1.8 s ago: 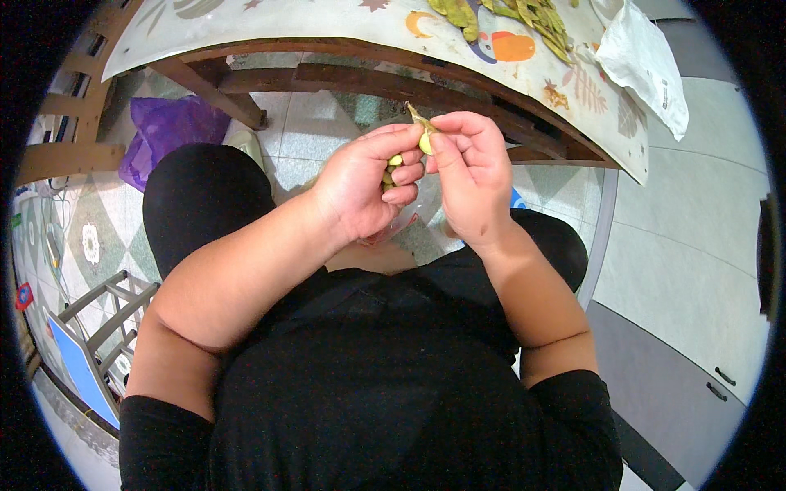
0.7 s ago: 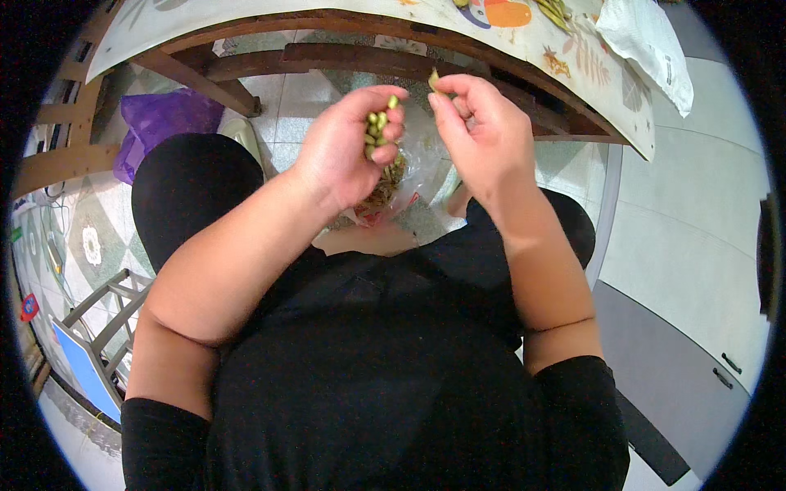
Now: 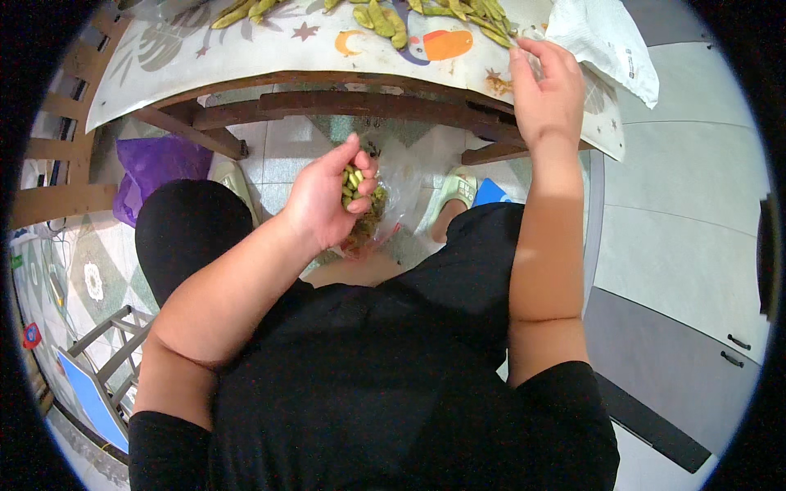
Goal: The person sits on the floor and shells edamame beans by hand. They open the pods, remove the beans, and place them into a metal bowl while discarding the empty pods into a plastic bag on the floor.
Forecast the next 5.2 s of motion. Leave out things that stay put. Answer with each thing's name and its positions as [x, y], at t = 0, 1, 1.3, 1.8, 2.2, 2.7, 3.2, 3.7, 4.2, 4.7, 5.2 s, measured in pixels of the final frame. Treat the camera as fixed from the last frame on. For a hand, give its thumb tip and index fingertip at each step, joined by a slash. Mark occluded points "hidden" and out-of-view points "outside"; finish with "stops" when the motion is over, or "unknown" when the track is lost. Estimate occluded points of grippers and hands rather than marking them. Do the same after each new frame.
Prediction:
edamame pod: hidden [370, 138] [385, 125] [384, 146] [380, 159] [373, 155] [373, 150] [382, 146] [374, 175] [367, 215] [370, 215]
handful of shelled edamame beans: [352, 185] [322, 152] [332, 157] [337, 152] [333, 151] [333, 159] [350, 173] [349, 161] [341, 179] [339, 206] [338, 231]
left hand: [354, 140]/[361, 162] [364, 135]/[373, 134] [373, 138]/[379, 149] [377, 136]/[382, 132] [373, 141]/[377, 143] [362, 141]/[374, 144] [359, 134]/[379, 140] [378, 147]/[384, 138] [375, 171]/[368, 169] [364, 211]/[363, 215] [355, 200]/[354, 199]
right hand: [514, 56]/[524, 47] [387, 152]/[384, 151] [400, 137]/[390, 126] [392, 151]/[386, 157] [382, 153]/[379, 166] [378, 153]/[378, 168] [379, 150]/[378, 157] [386, 148]/[388, 153] [382, 183]/[385, 186] [368, 223]/[373, 226] [374, 216]/[375, 222]

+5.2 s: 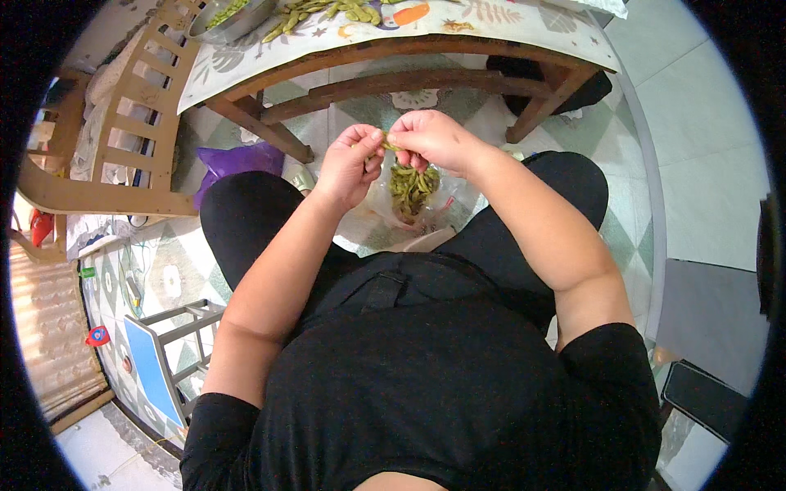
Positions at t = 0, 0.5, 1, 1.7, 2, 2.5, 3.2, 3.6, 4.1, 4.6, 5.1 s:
edamame pod: [389, 144] [394, 116] [423, 157] hidden hidden hidden hidden hidden hidden hidden hidden
handful of shelled edamame beans: [367, 161] [362, 144] [292, 130] [294, 119] [301, 124] [305, 124] [313, 122] [314, 124] [345, 145] [365, 137] [264, 40]
left hand: [376, 133]/[376, 135] [362, 122]/[367, 126] [295, 107]/[305, 109] [298, 96]/[310, 97] [303, 101]/[318, 104] [308, 108]/[319, 110] [318, 104]/[330, 108] [314, 104]/[328, 103] [339, 123]/[359, 124] [343, 109]/[384, 102] [231, 32]/[272, 6]
right hand: [390, 140]/[394, 148] [405, 121]/[406, 126] [432, 158]/[434, 160] [443, 209]/[444, 209] [428, 215]/[429, 217] [422, 213]/[428, 218] [419, 212]/[427, 215] [421, 213]/[429, 214] [375, 123]/[366, 119] [411, 119]/[403, 111] [457, 122]/[450, 122]

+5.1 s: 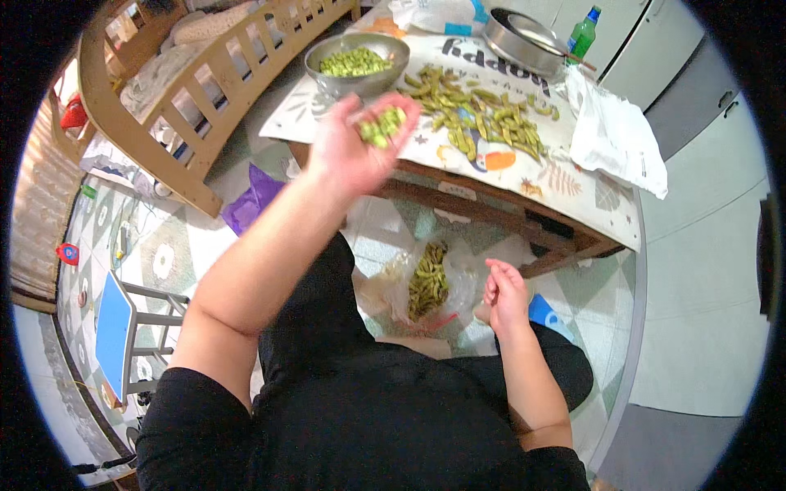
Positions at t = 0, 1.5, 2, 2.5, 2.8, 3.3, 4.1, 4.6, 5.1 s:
edamame pod: hidden [387, 113] [471, 221] [460, 235] [460, 234] [459, 232] [452, 226] [454, 218] [451, 225]
left hand: [357, 100]/[401, 97] [378, 117]/[379, 104] [461, 220]/[462, 210] [457, 239]/[452, 236] [453, 227]/[453, 230] [455, 224]/[457, 224] [441, 221]/[447, 214] [450, 221]/[453, 220] [448, 226]/[453, 229]
right hand: [495, 266]/[489, 263] [466, 264]/[458, 264] [470, 229]/[471, 210] [464, 249]/[459, 250] [467, 238]/[461, 245] [464, 234]/[459, 241] [457, 234]/[459, 231] [463, 229]/[460, 229] [464, 228]/[464, 231]

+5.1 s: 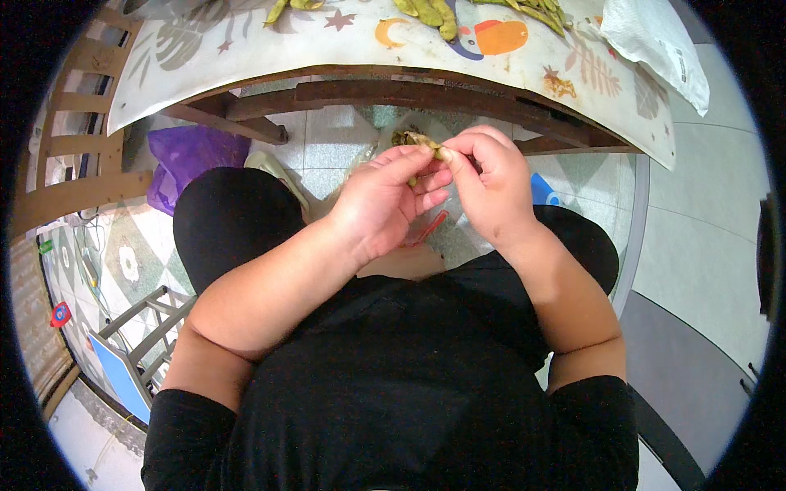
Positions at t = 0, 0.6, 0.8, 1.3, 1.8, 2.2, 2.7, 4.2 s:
edamame pod: [275, 12] [275, 12] [275, 12] [275, 12] [378, 100] [411, 132] [417, 143] [417, 144]
handful of shelled edamame beans: [413, 180] [413, 173] [395, 164] [379, 155] [356, 142] [372, 148] hidden [404, 170]
left hand: [423, 149]/[431, 150] [415, 156]/[427, 151] [395, 146]/[411, 145] [411, 131]/[418, 140] [351, 99]/[386, 104] [408, 135]/[422, 127] [405, 133]/[405, 135] [409, 148]/[420, 138]
right hand: [449, 151]/[450, 153] [454, 159]/[453, 151] [455, 170]/[454, 165] [324, 48]/[316, 36] [412, 122]/[401, 110] [423, 157]/[417, 142] [422, 162]/[417, 170] [428, 148]/[428, 131]

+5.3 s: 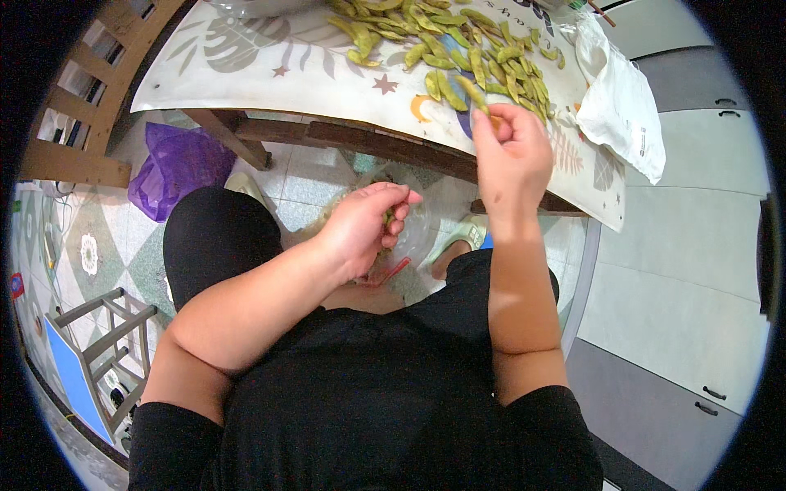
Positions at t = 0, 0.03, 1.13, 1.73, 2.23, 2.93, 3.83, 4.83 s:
edamame pod: [474, 95] [483, 93] [431, 224] [425, 210] [419, 197] [423, 196] [428, 185] [428, 192]
handful of shelled edamame beans: [388, 217] [387, 218] [392, 206] [398, 208] [401, 210] hidden [403, 229] [403, 226]
left hand: [405, 189]/[414, 201] [406, 189]/[414, 202] [430, 213]/[426, 205] [408, 184]/[425, 188] [406, 186]/[419, 184] [409, 190]/[412, 187] [419, 193]/[421, 201] [414, 193]/[418, 196]
right hand: [479, 119]/[493, 115] [486, 117]/[500, 113] [434, 221]/[432, 231] [432, 198]/[431, 212] [422, 193]/[424, 198] [427, 196]/[424, 190] [431, 191]/[431, 183] [437, 192]/[437, 179]

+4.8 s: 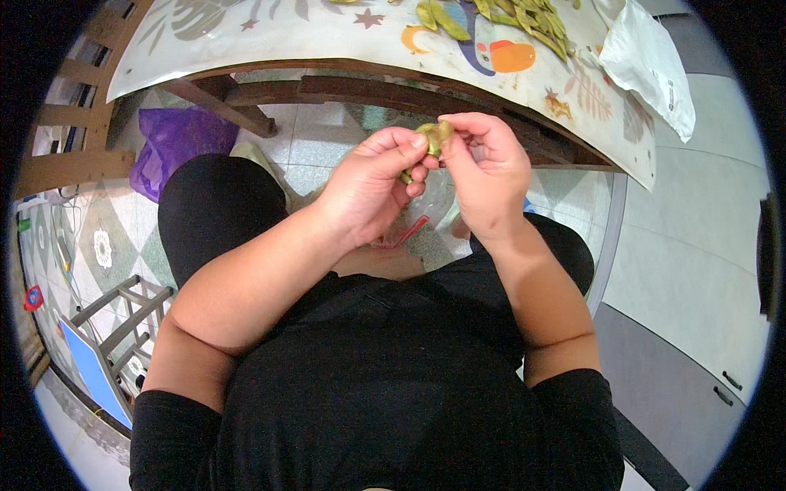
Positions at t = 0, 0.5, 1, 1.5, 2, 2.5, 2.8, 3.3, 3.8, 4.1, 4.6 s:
edamame pod: [434, 136] [435, 136] [447, 135] [453, 144] [471, 133] [463, 173] hidden hidden hidden hidden hidden
edamame pod: [426, 16] [426, 16] [426, 16] [426, 16] [426, 16] [426, 16] [426, 16] [426, 16] [418, 131] [436, 150] [434, 139]
handful of shelled edamame beans: [407, 177] [404, 173] [409, 171] [405, 171] [400, 161] [387, 151] [381, 152] [403, 143] [373, 137] [393, 148] [394, 182]
left hand: [417, 138]/[423, 142] [417, 135]/[424, 139] [427, 153]/[434, 139] [410, 144]/[430, 144] [411, 136]/[418, 129] [385, 117]/[404, 127] [376, 118]/[395, 130] [399, 132]/[412, 130] [402, 124]/[424, 116] [424, 142]/[434, 142] [421, 127]/[429, 132]
right hand: [444, 136]/[442, 121] [440, 137]/[440, 123] [450, 131]/[453, 113] [452, 141]/[444, 130] [469, 138]/[459, 119] [459, 169]/[452, 168] [463, 168]/[463, 165] [436, 37]/[448, 30] [440, 142]/[434, 142] [440, 163]/[436, 167] [438, 145]/[434, 157]

